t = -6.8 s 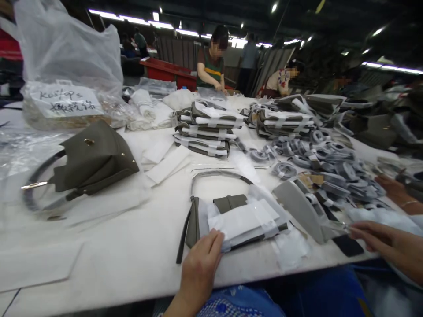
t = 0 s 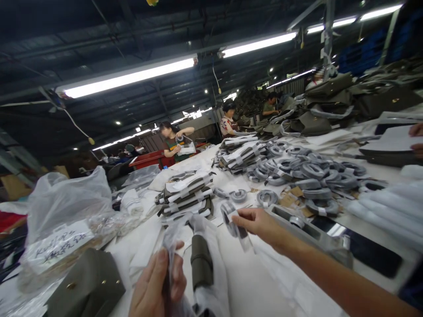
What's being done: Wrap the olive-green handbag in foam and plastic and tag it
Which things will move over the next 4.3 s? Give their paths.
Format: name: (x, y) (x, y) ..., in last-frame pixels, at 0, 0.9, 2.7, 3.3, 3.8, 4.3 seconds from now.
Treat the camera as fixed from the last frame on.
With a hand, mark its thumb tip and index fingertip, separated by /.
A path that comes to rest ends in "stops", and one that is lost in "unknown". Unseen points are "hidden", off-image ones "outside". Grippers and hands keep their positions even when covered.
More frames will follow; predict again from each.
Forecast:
olive-green handbag with foam wrap: (202, 273) outside outside (201, 315) outside outside
coiled strap in plastic wrap: (232, 219) (174, 276) (178, 269) (180, 267) (182, 267) (176, 270)
left hand: (168, 245)/(179, 242) (160, 291)/(162, 267) (161, 284)/(162, 275) (169, 285)/(165, 265) (169, 284)/(169, 269) (167, 286)/(169, 269)
right hand: (231, 216)/(234, 229) (175, 283)/(166, 289) (322, 272)/(319, 273) (326, 282)/(327, 282) (318, 273)/(318, 275) unknown

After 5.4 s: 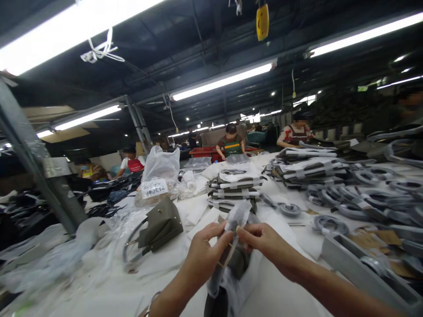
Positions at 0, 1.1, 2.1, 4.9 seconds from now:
olive-green handbag with foam wrap: (231, 269) (240, 282) (253, 253) (247, 271)
coiled strap in plastic wrap: (239, 216) (244, 225) (245, 223) (252, 224)
left hand: (234, 232)/(238, 234) (228, 234)/(228, 226) (228, 245)/(228, 226) (235, 238)/(230, 231)
right hand: (237, 228)/(246, 250) (233, 237)/(232, 248) (230, 237)/(235, 249) (324, 282)/(315, 263)

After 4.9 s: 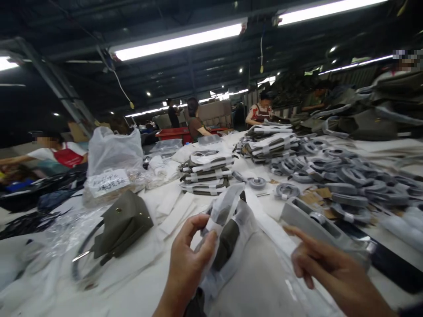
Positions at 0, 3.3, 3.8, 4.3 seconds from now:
olive-green handbag with foam wrap: (223, 247) (221, 267) (268, 271) (268, 271)
coiled strap in plastic wrap: (227, 203) (208, 210) (294, 255) (294, 255)
brown and white hang tag with string: hidden hidden (313, 193) (318, 153)
left hand: (211, 230)/(206, 222) (194, 269)/(203, 247) unknown
right hand: (298, 254)/(286, 234) (237, 252)/(230, 238) (310, 190)/(314, 186) (320, 153)/(318, 154)

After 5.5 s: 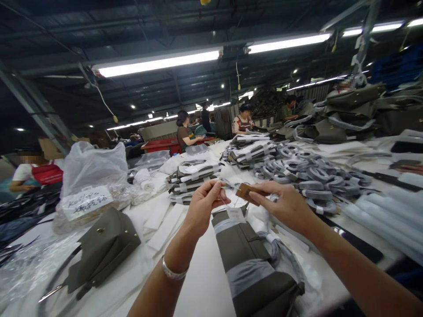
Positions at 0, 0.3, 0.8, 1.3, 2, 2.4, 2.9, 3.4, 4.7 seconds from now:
brown and white hang tag with string: (245, 192) (251, 207) (265, 212) (268, 214) (275, 214) (276, 217) (268, 223) (273, 244) outside
left hand: (221, 182)/(225, 186) (226, 187)/(229, 191) (237, 195)/(242, 201) (257, 213)/(258, 219) (248, 202)/(249, 192) (250, 198)/(249, 178) (241, 188)/(232, 174) (267, 209)/(262, 189) (287, 258)/(294, 263)
right hand: (251, 194)/(246, 190) (252, 209)/(245, 201) (264, 216)/(260, 210) (282, 220)/(275, 210) (288, 224)/(282, 217) (285, 231)/(278, 223) (278, 240)/(273, 228) (265, 228)/(259, 209) (323, 278)/(325, 294)

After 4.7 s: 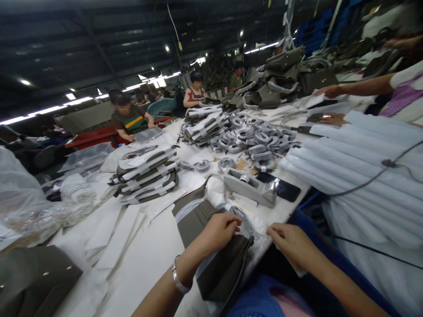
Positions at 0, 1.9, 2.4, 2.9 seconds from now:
brown and white hang tag with string: (291, 260) hidden (260, 238) (261, 233)

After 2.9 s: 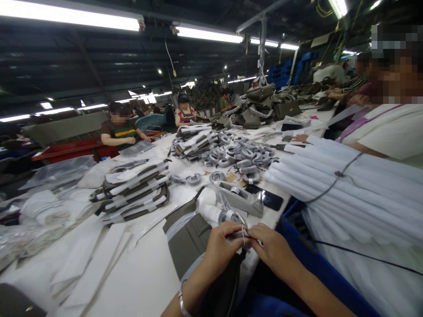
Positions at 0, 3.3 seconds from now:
olive-green handbag with gold studs: (17, 302) outside
left hand: (246, 240)/(249, 231) (23, 305)/outside

